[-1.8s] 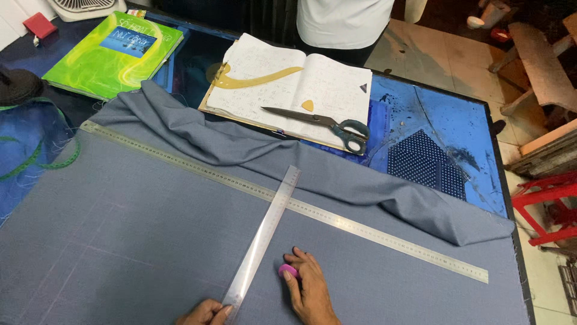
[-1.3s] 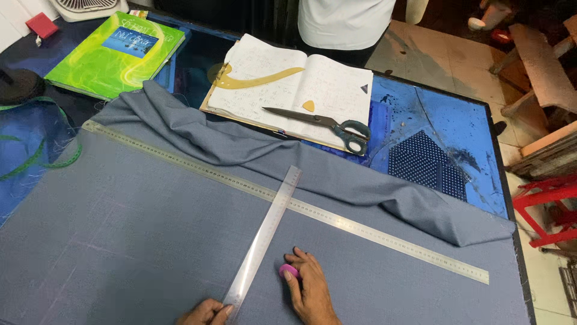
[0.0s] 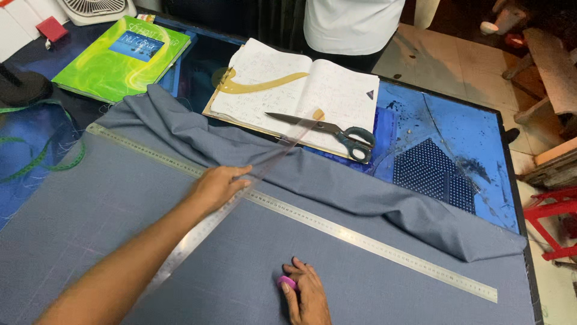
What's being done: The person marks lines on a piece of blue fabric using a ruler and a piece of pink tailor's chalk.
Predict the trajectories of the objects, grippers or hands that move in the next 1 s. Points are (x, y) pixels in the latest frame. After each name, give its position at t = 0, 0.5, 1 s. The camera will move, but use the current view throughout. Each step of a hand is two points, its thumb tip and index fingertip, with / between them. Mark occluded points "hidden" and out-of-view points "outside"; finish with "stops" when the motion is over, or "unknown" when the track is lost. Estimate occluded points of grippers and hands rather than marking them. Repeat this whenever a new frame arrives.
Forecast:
clear plastic ruler: (236, 197) (261, 236) hidden
pink tailor's chalk: (287, 283) (288, 284) (304, 301)
left hand: (249, 184)/(251, 168) (242, 261)/(244, 241) unknown
right hand: (285, 284)/(285, 277) (287, 286)/(285, 279) (301, 299)/(299, 297)

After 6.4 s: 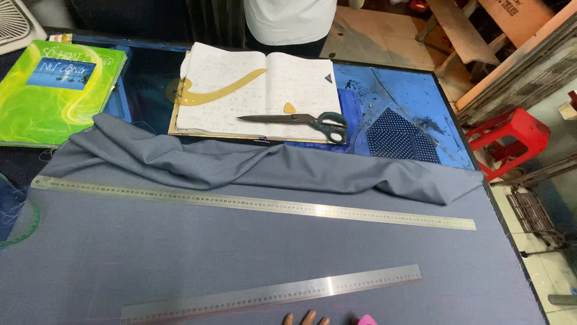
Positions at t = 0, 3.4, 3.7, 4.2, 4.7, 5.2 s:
clear plastic ruler: (275, 294) (279, 286) (286, 287) outside outside outside
pink tailor's chalk: hidden (364, 321) (382, 324) outside outside outside

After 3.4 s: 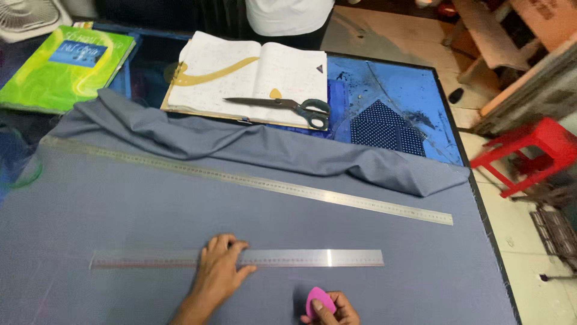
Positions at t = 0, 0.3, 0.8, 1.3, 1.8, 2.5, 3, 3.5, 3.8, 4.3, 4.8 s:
clear plastic ruler: (240, 258) (245, 259) (229, 291) (220, 302) (236, 323) outside outside outside stops
pink tailor's chalk: (319, 302) (335, 307) outside outside outside outside outside (299, 320) stops
left hand: (255, 269)/(247, 245) (257, 268)/(247, 251) (245, 293)/(239, 279) outside outside outside outside outside outside stops
right hand: (313, 301)/(317, 302) (327, 307)/(330, 306) outside unknown

